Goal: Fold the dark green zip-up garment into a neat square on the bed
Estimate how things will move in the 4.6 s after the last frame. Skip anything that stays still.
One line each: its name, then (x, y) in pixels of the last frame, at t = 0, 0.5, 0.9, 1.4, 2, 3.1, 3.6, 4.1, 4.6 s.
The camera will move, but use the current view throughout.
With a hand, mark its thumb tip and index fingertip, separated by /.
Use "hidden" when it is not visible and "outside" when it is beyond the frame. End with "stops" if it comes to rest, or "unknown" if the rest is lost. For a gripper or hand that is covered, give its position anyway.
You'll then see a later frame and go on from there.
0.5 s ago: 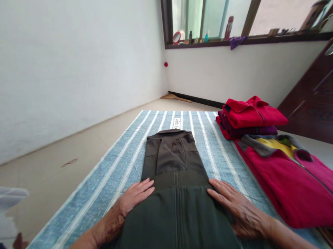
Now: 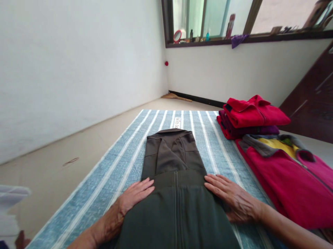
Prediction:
dark green zip-up jacket: (176, 188) (175, 188) (174, 188) (175, 190) (176, 190) (175, 191) (177, 191) (175, 170) (174, 169)
right hand: (219, 217)/(204, 186) (220, 220)/(203, 185) (214, 219)/(202, 185) (216, 229)/(202, 188) (219, 224)/(204, 191) (212, 196)/(200, 184) (214, 204)/(202, 189) (198, 161)/(203, 174) (192, 161)/(190, 163)

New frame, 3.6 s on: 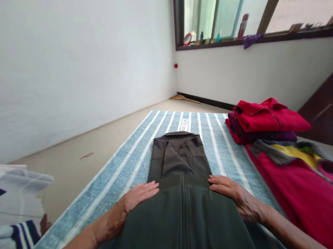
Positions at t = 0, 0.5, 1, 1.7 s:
dark green zip-up jacket: (182, 192) (180, 170) (178, 167) (177, 167)
right hand: (220, 209)/(208, 191) (205, 163)/(210, 176) (199, 162)/(197, 165) (199, 160)/(198, 162)

